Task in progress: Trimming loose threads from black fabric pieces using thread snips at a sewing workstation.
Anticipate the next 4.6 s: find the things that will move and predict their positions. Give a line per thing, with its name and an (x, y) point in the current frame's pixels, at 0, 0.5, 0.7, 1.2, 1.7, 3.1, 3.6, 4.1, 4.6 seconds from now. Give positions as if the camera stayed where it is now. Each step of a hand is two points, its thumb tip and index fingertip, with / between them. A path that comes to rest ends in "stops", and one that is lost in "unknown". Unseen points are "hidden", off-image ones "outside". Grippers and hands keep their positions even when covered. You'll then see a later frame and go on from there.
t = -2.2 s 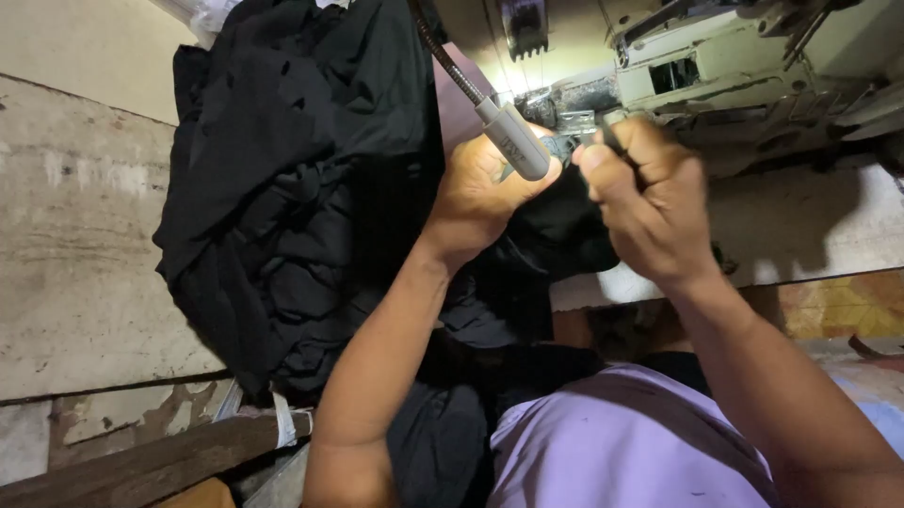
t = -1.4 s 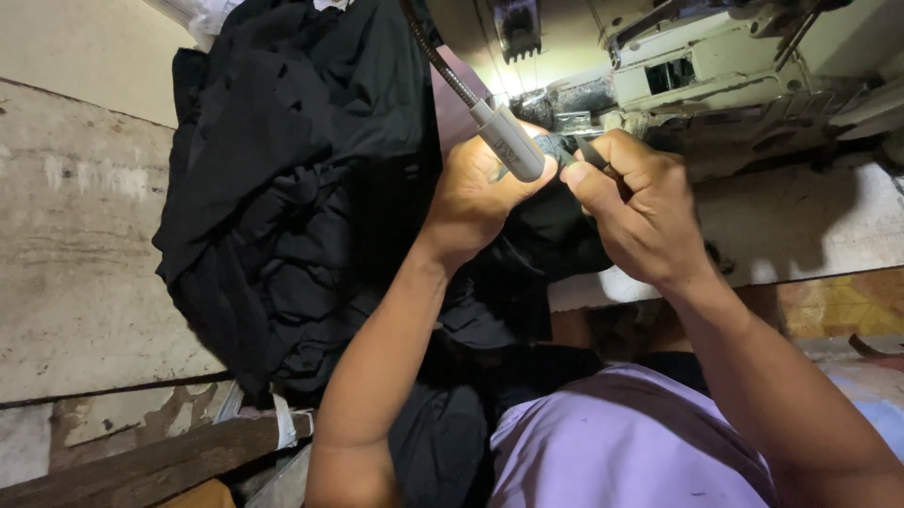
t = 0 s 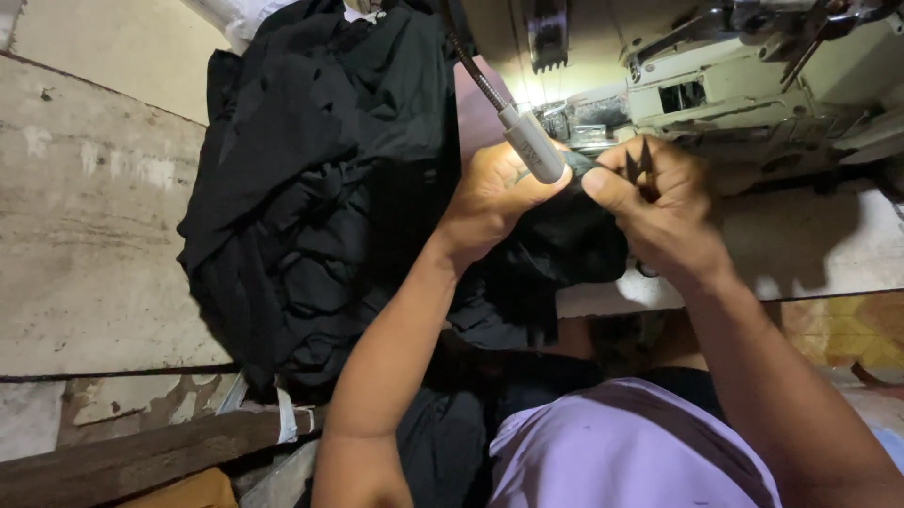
thread snips with black blades and yellow handle: (641, 178) (645, 184) (616, 193) (611, 185) (613, 189) (620, 187) (611, 196) (622, 174) (646, 174)
black fabric piece: (557, 243) (553, 243) (548, 245) (546, 243) (546, 244) (548, 242) (546, 246) (549, 259) (546, 260)
left hand: (570, 172)/(576, 156) (556, 170)/(568, 174) (560, 170)/(572, 177) (557, 164)/(572, 171) (558, 165)/(568, 175) (556, 168)/(567, 163) (563, 164)/(574, 168) (567, 182)/(536, 203) (566, 180)/(534, 193)
right hand: (585, 168)/(592, 166) (604, 174)/(612, 164) (586, 183)/(595, 195) (584, 180)/(596, 199) (586, 184)/(595, 206) (593, 182)/(598, 201) (572, 192)/(585, 196) (575, 166)/(575, 161) (612, 178)/(625, 186)

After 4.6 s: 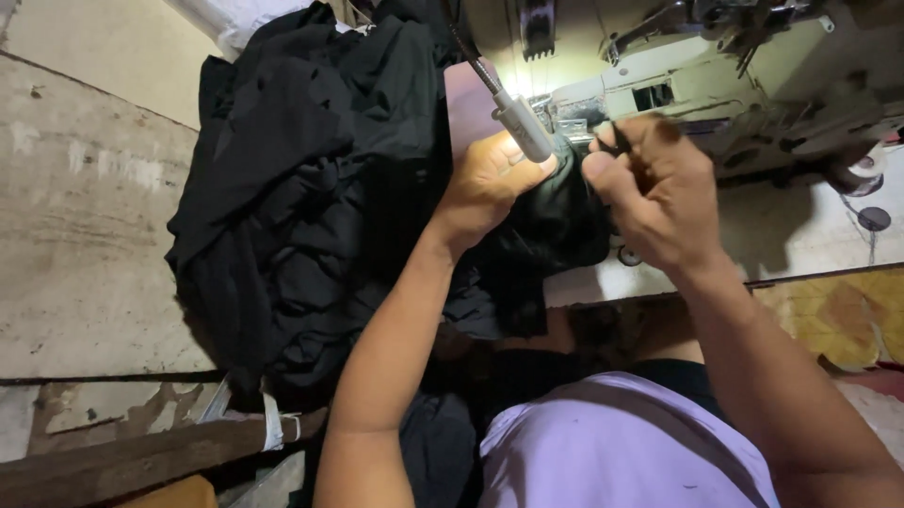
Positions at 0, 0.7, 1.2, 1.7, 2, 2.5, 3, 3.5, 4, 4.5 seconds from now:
thread snips with black blades and yellow handle: (626, 152) (654, 161) (640, 181) (644, 215) (646, 210) (644, 188) (605, 173) (594, 171) (608, 155) (616, 133)
left hand: (554, 162)/(525, 175) (544, 157)/(551, 158) (547, 168)/(552, 152) (545, 165)/(551, 148) (545, 161)/(550, 139) (528, 141)/(540, 134) (539, 150)/(549, 131) (547, 155)/(555, 137) (545, 152)/(551, 149) (556, 165)/(545, 158)
right hand: (596, 157)/(607, 165) (580, 152)/(615, 165) (591, 166)/(595, 178) (616, 203)/(620, 216) (618, 198)/(618, 212) (631, 189)/(631, 173) (576, 165)/(575, 157) (564, 165)/(570, 160) (563, 149)/(562, 151) (579, 122)/(586, 143)

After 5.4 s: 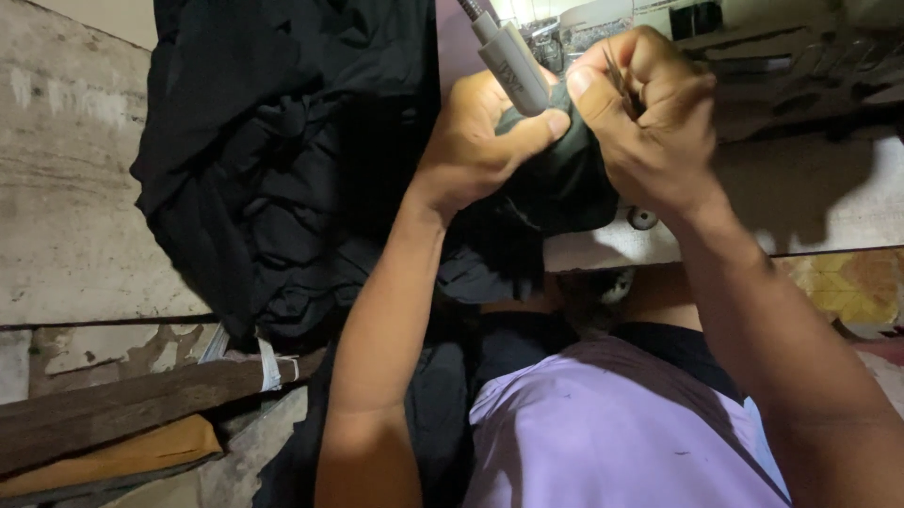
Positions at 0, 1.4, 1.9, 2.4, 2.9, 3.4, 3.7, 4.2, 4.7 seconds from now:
thread snips with black blades and yellow handle: (626, 93) (608, 139) (595, 136) (601, 132) (601, 125) (620, 127) (620, 126) (616, 120) (661, 117)
black fabric piece: (534, 195) (518, 193) (516, 196) (515, 197) (515, 200) (522, 202) (523, 205) stops
left hand: (563, 118)/(559, 107) (531, 88)/(551, 94) (531, 86)/(558, 102) (531, 88)/(548, 108) (535, 95)/(570, 110) (541, 96)/(557, 105) (549, 116)/(561, 99) (558, 124)/(552, 132) (557, 121)/(564, 111)
right hand: (583, 69)/(593, 86) (579, 142)/(585, 132) (561, 129)/(575, 133) (568, 133)/(580, 118) (567, 119)/(574, 122) (571, 128)/(586, 107) (567, 111)/(591, 108) (607, 133)/(601, 95) (620, 89)/(620, 112)

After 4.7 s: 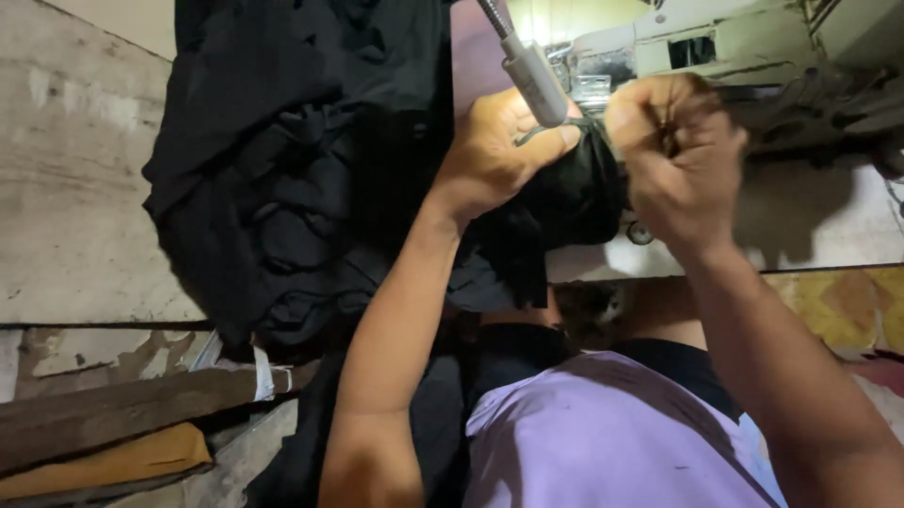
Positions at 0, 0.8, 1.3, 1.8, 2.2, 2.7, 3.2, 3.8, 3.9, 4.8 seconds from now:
thread snips with black blades and yellow handle: (667, 135) (642, 159) (640, 147) (629, 152) (603, 169) (581, 288) (676, 204) (661, 136) (656, 139) (637, 163)
black fabric piece: (544, 213) (539, 213) (537, 209) (536, 209) (529, 216) (534, 274) (549, 251) (543, 228) stops
left hand: (572, 135)/(578, 126) (568, 120)/(571, 131) (559, 116)/(548, 141) (563, 114)/(565, 128) (570, 118)/(565, 136) (548, 302)/(542, 314) (520, 183)/(535, 189) (548, 150)/(522, 168) (552, 144)/(524, 165) (544, 174)/(584, 94)
right hand: (629, 108)/(629, 129) (609, 139)/(593, 138) (608, 132)/(588, 139) (590, 133)/(589, 150) (573, 167)/(583, 153) (569, 285)/(553, 277) (627, 195)/(632, 204) (608, 128)/(599, 143) (598, 135)/(592, 142) (597, 155)/(618, 130)

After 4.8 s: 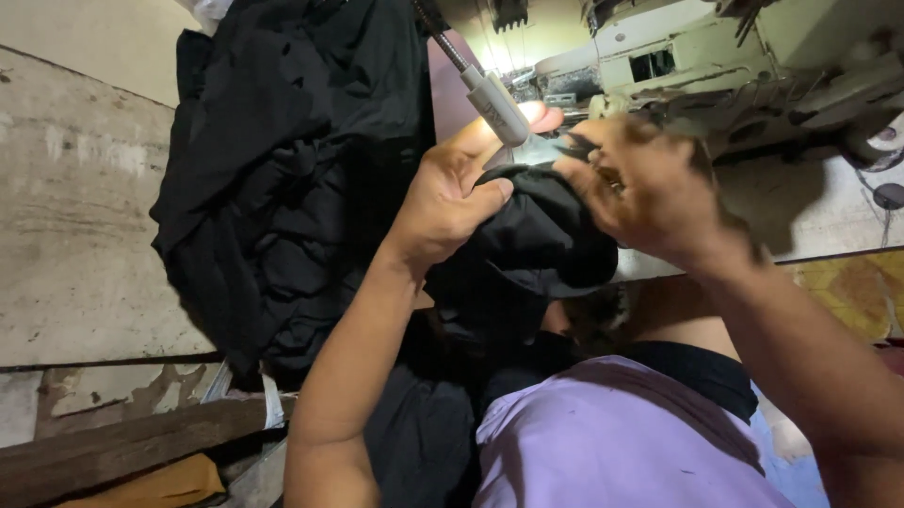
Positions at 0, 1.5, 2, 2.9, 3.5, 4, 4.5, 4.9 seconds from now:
thread snips with black blades and yellow handle: (607, 172) (617, 117) (613, 141) (628, 114) (625, 126) (610, 99) (603, 103) (610, 100)
black fabric piece: (525, 237) (510, 198) (524, 210) (531, 205) (498, 226) (475, 225) (488, 224) (484, 222)
left hand: (516, 189)/(543, 114) (501, 163)/(487, 185) (519, 137)/(490, 165) (511, 152)/(518, 159) (511, 163)/(512, 166) (486, 118)/(510, 122) (495, 126)/(520, 123) (488, 128)/(474, 144)
right hand: (569, 167)/(587, 143) (576, 117)/(587, 134) (561, 126)/(574, 140) (583, 116)/(587, 139) (585, 144)/(603, 157) (576, 106)/(575, 126) (570, 110)/(568, 119) (580, 106)/(573, 114)

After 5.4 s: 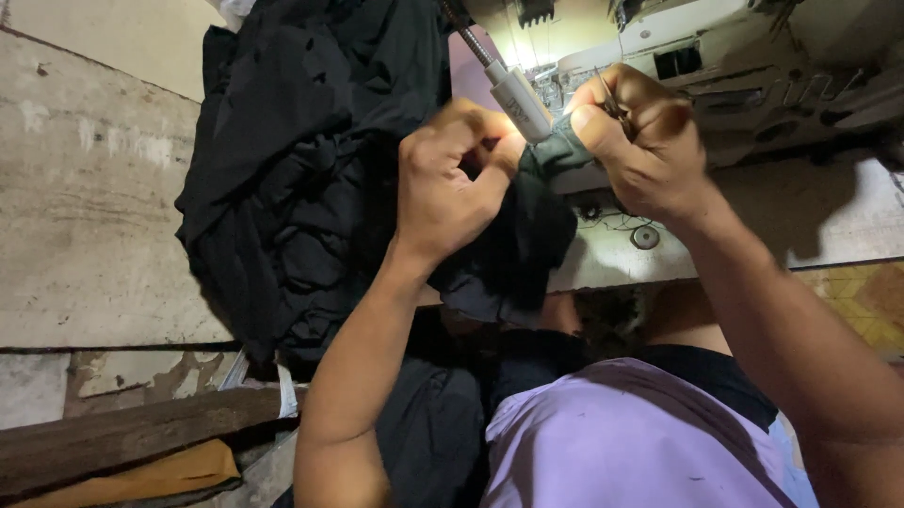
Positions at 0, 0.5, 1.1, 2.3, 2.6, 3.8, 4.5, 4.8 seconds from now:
thread snips with black blades and yellow handle: (617, 113) (601, 166) (624, 157) (644, 123) (628, 166) (644, 141) (647, 109) (651, 103)
black fabric piece: (518, 229) (524, 227) (532, 229) (536, 227) (533, 232) (533, 235) (526, 205) (523, 203)
left hand: (508, 141)/(510, 158) (525, 131)/(504, 162) (551, 155)/(534, 169) (549, 149)/(535, 170) (560, 156)/(552, 152) (528, 177)/(522, 179) (537, 139)/(474, 142) (533, 137)/(486, 135)
right hand: (578, 109)/(583, 128) (548, 157)/(554, 153) (566, 143)/(578, 159) (599, 111)/(602, 125) (559, 169)/(580, 156) (601, 155)/(589, 163) (598, 88)/(590, 91) (608, 81)/(596, 78)

